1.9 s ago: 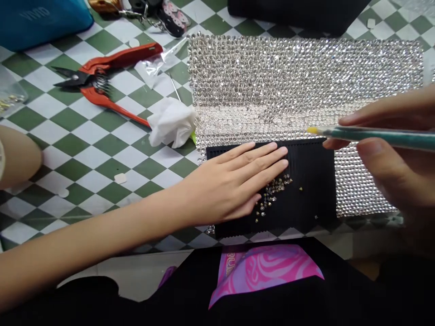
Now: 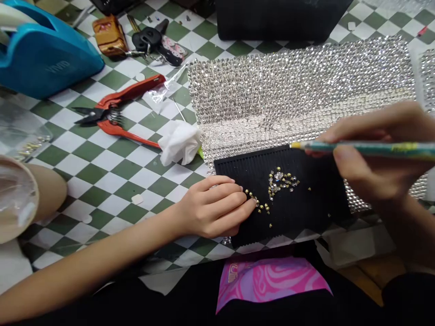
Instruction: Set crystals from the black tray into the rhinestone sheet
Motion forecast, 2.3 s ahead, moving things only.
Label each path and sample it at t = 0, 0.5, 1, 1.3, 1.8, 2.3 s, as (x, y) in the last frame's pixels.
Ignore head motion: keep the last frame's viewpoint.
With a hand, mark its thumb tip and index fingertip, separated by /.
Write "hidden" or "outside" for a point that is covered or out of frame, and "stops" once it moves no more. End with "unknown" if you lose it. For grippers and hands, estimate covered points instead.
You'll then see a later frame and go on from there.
green wax picker pencil with yellow tip: (364, 148) (336, 115) (343, 130) (344, 197) (349, 190) (338, 188)
left hand: (243, 222)/(252, 203) (245, 226)/(252, 203) (245, 222)/(252, 205) (246, 214)/(252, 204) (243, 216)/(249, 206) (228, 187)/(225, 187)
right hand: (324, 145)/(317, 146) (280, 124)/(282, 125) (300, 137)/(296, 131) (307, 189)/(293, 188) (310, 185)/(296, 183) (299, 182)/(291, 188)

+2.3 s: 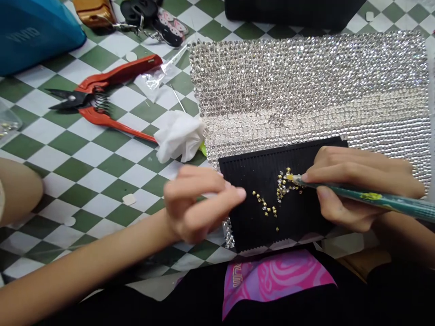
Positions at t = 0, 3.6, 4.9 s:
green wax picker pencil with yellow tip: (362, 195) (331, 110) hidden
crumpled white tissue: (179, 137) (171, 143) (181, 147)
left hand: (236, 189)/(234, 189) (160, 129)/(177, 113) (169, 137)/(195, 129)
right hand: (314, 185)/(307, 192) (290, 120)/(281, 110) unknown

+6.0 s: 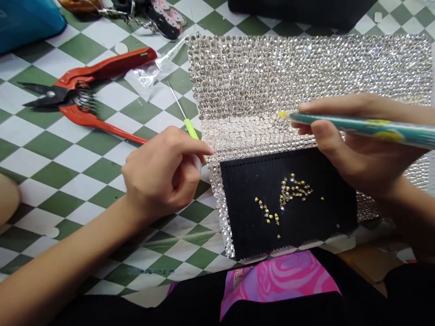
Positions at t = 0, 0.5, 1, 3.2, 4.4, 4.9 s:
green wax picker pencil with yellow tip: (359, 126) (347, 133) hidden (347, 123) (355, 216) (356, 214)
left hand: (182, 158)/(209, 157) (186, 155)/(213, 160) (188, 156)/(214, 162) stops
right hand: (308, 134)/(300, 115) (289, 130)/(283, 118) unknown

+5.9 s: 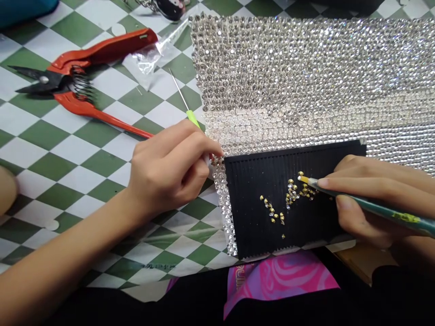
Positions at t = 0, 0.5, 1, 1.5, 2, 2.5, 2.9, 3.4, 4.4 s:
green wax picker pencil with yellow tip: (368, 205) (361, 116) (370, 138) (369, 199) (370, 190) (370, 158) (361, 134) (356, 148) (354, 150)
right hand: (351, 177)/(331, 158) (316, 120)/(302, 113) (341, 139)/(328, 121) (338, 198)/(315, 187) (339, 188)/(319, 182) (341, 150)/(332, 135) (325, 133)/(309, 126) (312, 148)/(300, 142) (310, 147)/(303, 146)

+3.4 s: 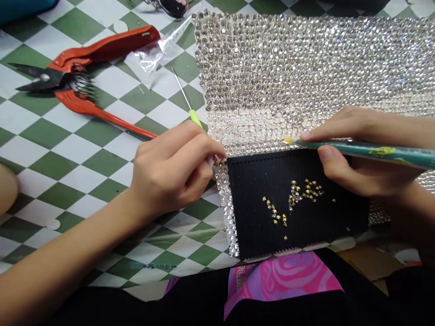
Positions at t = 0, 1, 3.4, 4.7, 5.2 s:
green wax picker pencil with yellow tip: (362, 150) (360, 152) (376, 101) (380, 212) (377, 210)
right hand: (316, 149)/(304, 143) (314, 148)/(307, 147) (347, 111)/(338, 86) (371, 210)/(342, 196) (352, 208)/(332, 198)

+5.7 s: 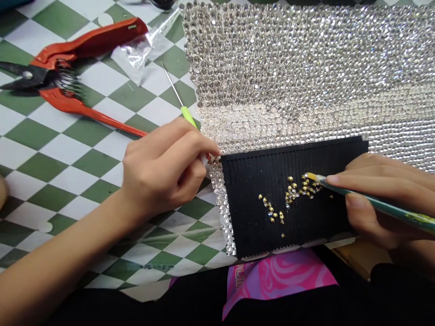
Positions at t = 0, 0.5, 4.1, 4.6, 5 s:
green wax picker pencil with yellow tip: (372, 203) (364, 102) (363, 221) (372, 203) (357, 84)
right hand: (362, 199)/(337, 177) (329, 116)/(321, 89) (319, 211)/(307, 180) (353, 213)/(331, 193) (312, 61)/(286, 89)

